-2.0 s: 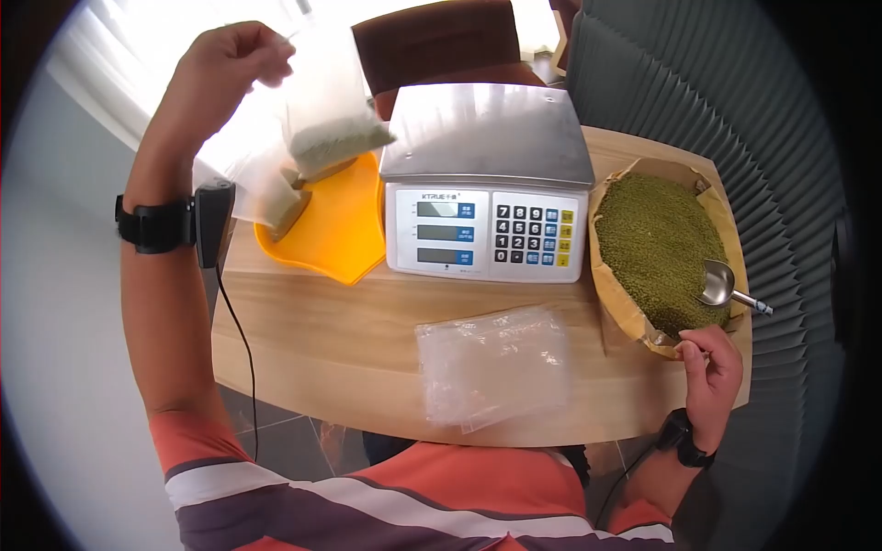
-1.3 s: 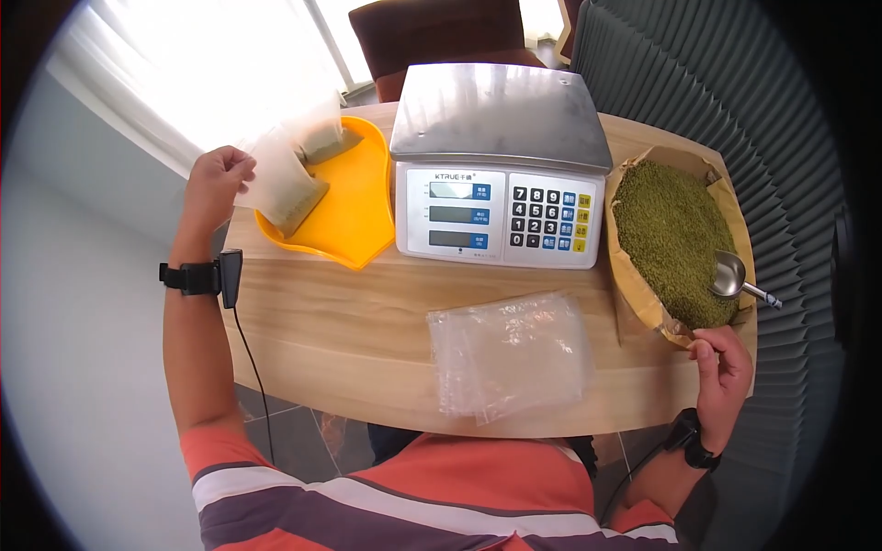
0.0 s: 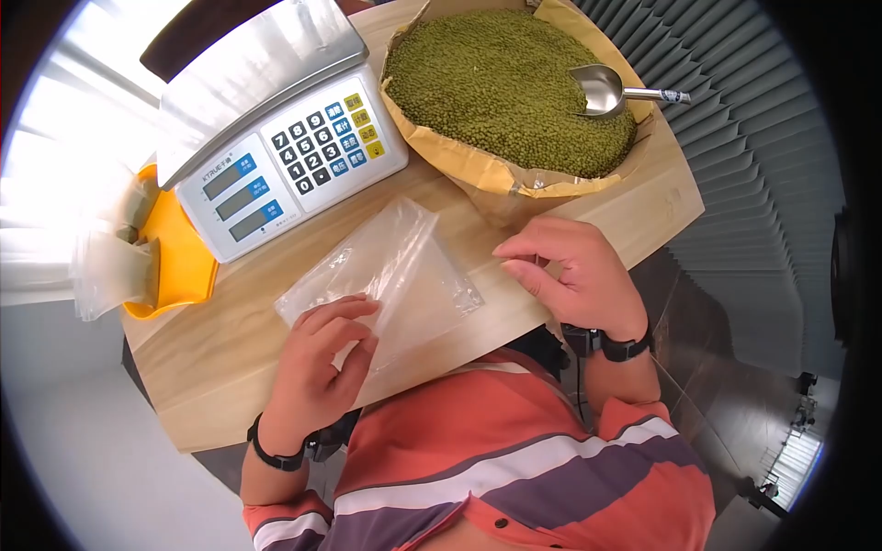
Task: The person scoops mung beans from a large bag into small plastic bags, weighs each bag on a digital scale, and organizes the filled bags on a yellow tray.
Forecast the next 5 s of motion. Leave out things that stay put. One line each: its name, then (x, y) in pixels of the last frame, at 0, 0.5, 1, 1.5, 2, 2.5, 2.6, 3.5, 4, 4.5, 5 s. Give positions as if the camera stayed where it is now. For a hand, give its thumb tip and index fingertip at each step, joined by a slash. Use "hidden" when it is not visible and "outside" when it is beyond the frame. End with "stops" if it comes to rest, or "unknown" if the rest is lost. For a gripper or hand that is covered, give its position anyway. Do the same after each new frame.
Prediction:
clear plastic zip bag: (369, 273) (300, 203) (383, 108) (472, 59) (510, 57) (479, 91) (473, 95) (434, 67) (442, 66) (455, 60) (474, 40)
metal scoop: (613, 92) (613, 92) (613, 92) (613, 92) (613, 92) (613, 92) (613, 92) (610, 81) (580, 81) (612, 86) (589, 110)
left hand: (367, 348)/(367, 345) (214, 277)/(232, 265) (408, 211)/(390, 162) (514, 117)/(497, 94) (511, 96)/(531, 85) (470, 97)/(469, 96) (465, 104)/(462, 104) (464, 93)/(449, 97) (462, 79)/(450, 88) (470, 61)/(459, 77) (521, 68)/(505, 76)
right hand: (513, 269)/(508, 256) (428, 311)/(419, 273) (453, 208)/(451, 183) (513, 138)/(506, 126) (575, 63)/(589, 49) (601, 112)/(602, 85) (655, 100)/(663, 75) (649, 87)/(650, 81) (621, 91)/(623, 92) (663, 117)/(658, 111) (654, 137)/(652, 126)

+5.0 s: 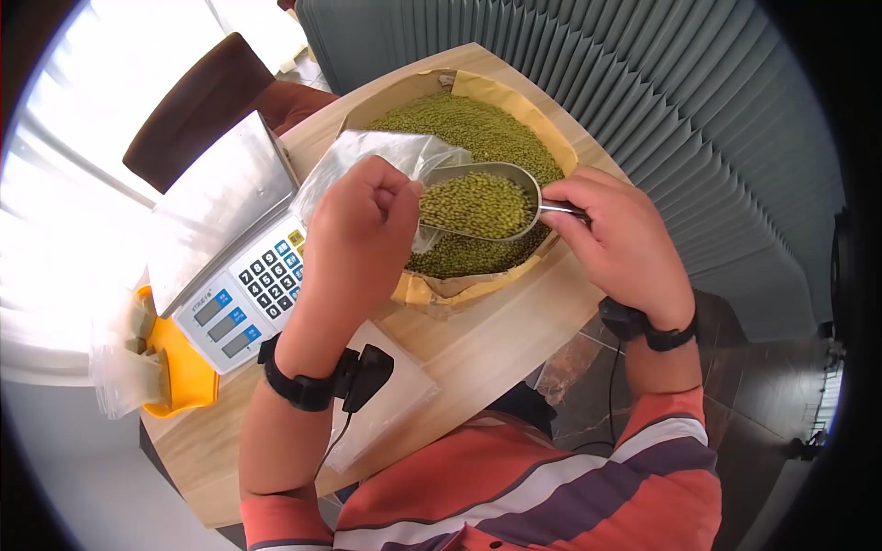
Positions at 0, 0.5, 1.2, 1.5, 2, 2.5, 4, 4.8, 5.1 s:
clear plastic zip bag: (379, 163) (366, 182) (388, 199) (390, 200) (391, 200) (379, 198) (386, 208) (373, 126) (380, 159)
metal scoop: (493, 202) (463, 185) (522, 216) (513, 213) (536, 201) (484, 199) (518, 184) stops
left hand: (412, 192)/(401, 203) (400, 189)/(393, 204) (374, 194)/(367, 208) (369, 198)/(360, 215) (378, 195)/(372, 210) (383, 195)/(374, 212) (385, 222)/(375, 196) (282, 116)/(276, 108) (281, 130)/(265, 81)
right hand: (555, 216)/(554, 203) (536, 193)/(532, 179) (570, 216)/(570, 205) (563, 220)/(561, 209) (594, 218)/(587, 203) (560, 215)/(556, 191) (446, 189)/(437, 191) (464, 62)/(454, 54) (465, 71)/(451, 55)

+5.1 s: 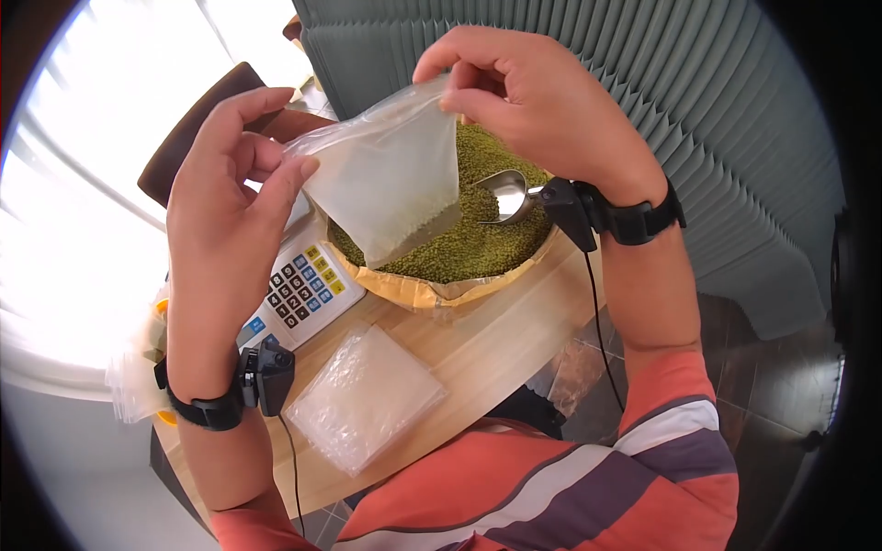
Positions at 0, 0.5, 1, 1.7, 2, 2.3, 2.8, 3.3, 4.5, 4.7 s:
clear plastic zip bag: (386, 176) (370, 183) (307, 206) (188, 224) stops
left hand: (307, 150)/(293, 111) (283, 189)/(277, 198) (196, 208)/(197, 209) (128, 233)/(121, 226) (204, 335)/(207, 332) (297, 383)/(299, 386) (298, 388)/(291, 393) (299, 384)/(292, 391) (311, 394)/(302, 391) (307, 401)/(296, 393)
right hand: (450, 99)/(439, 87) (429, 111)/(435, 114) (340, 117)/(343, 110) (168, 169)/(176, 153) (234, 307)/(247, 300) (303, 372)/(318, 373) (316, 375)/(328, 380) (315, 366)/(327, 373) stops

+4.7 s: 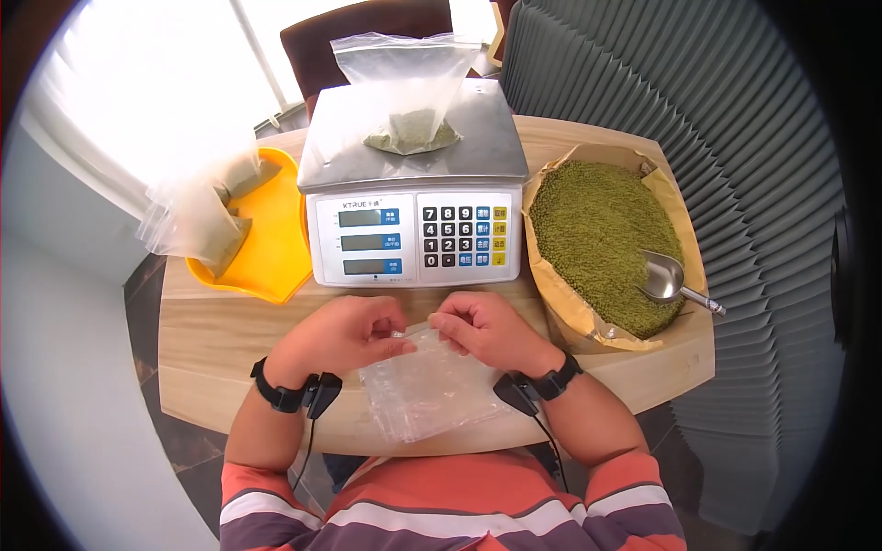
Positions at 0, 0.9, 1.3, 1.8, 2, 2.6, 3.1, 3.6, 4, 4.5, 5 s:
clear plastic zip bag: (408, 94) (417, 93) (385, 64) (221, 151) (232, 153) (241, 169) stops
clear plastic zip bag: hidden hidden hidden hidden hidden hidden (442, 378) (442, 378) (442, 378) (455, 367) (507, 359)
left hand: (405, 350)/(395, 335) (395, 49)/(377, 48) (353, 6)/(340, 16) (217, 90)/(212, 99) (213, 113)/(210, 121) (198, 119)/(197, 112) (386, 370)/(378, 338) (386, 362)/(374, 335) (369, 381)/(393, 365) (403, 383)/(400, 378) (476, 410)/(472, 406)
right hand: (434, 320)/(440, 334) (436, 321)/(442, 335) (435, 323)/(440, 335) (435, 320)/(439, 332) (435, 320)/(439, 332) (434, 319)/(440, 331) (447, 299)/(443, 326) (530, 340)/(504, 353) (554, 370)/(530, 378) (578, 372)/(552, 378) (496, 415)/(486, 403)

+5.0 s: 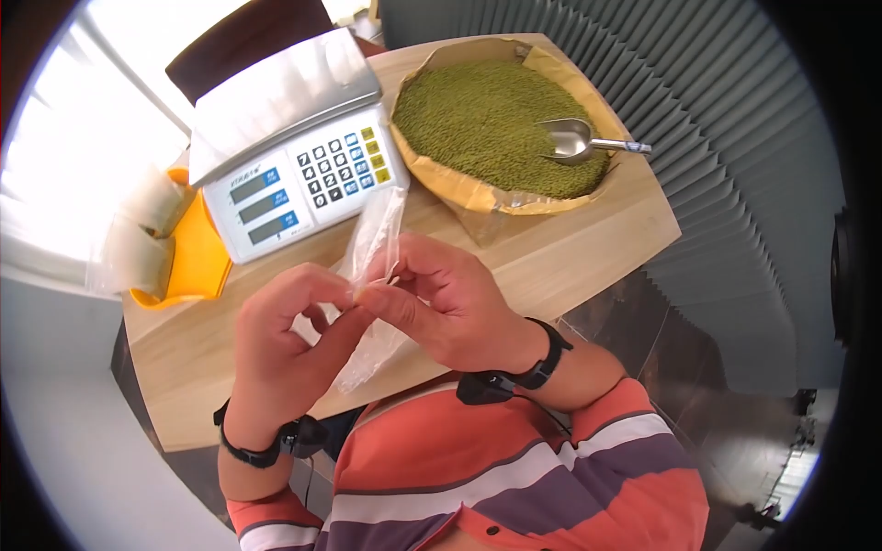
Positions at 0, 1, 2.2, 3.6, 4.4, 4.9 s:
clear plastic zip bag: (375, 245) (481, 102) (463, 76) (494, 90) (495, 100) (497, 102)
metal scoop: (579, 141) (579, 141) (528, 136) (564, 101) (565, 111) (589, 111)
left hand: (365, 309)/(354, 304) (469, 125)/(461, 126) (433, 79)/(426, 85) (509, 117)/(493, 123) (475, 97)/(462, 111) (479, 102)/(468, 116)
right hand: (366, 299)/(367, 296) (598, 126)/(597, 118) (559, 140)/(559, 137) (600, 110)/(602, 113) (592, 124)/(593, 125) (622, 135)/(620, 136)

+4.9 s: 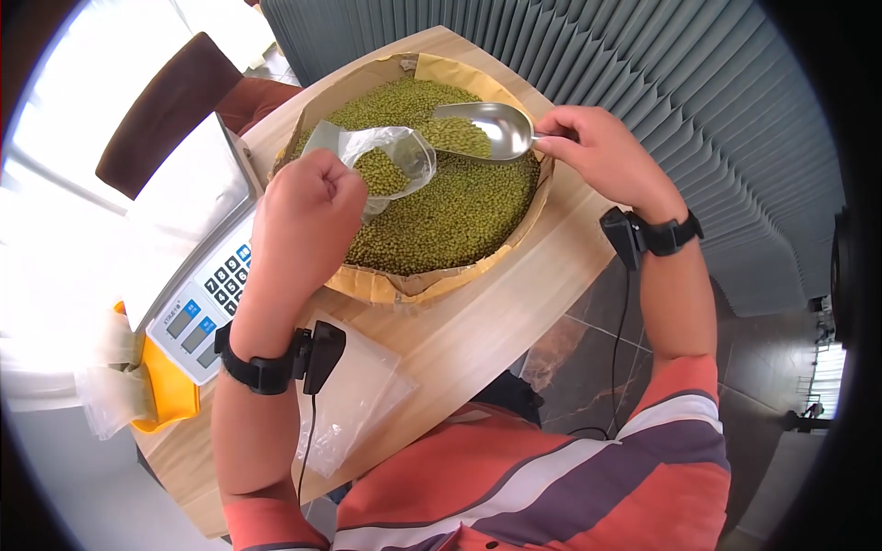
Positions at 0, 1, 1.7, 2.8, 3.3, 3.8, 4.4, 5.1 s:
clear plastic zip bag: (372, 163) (370, 166) (375, 166) (369, 175) (360, 177) (369, 174) (372, 178) (117, 228)
metal scoop: (489, 132) (517, 151) (479, 156) stops
left hand: (344, 180)/(340, 197) (346, 182)/(336, 206) (359, 190)/(346, 200) (303, 177)/(289, 166) (276, 159)/(268, 139) (283, 158)/(279, 157) (305, 152)/(295, 155) (47, 201)/(31, 172)
right hand: (541, 144)/(541, 143) (576, 147)/(577, 138) (416, 135)/(410, 126) (457, 100)/(435, 114) (435, 111)/(438, 109) (441, 106)/(457, 109) (427, 126)/(446, 125) (72, 132)/(86, 133)

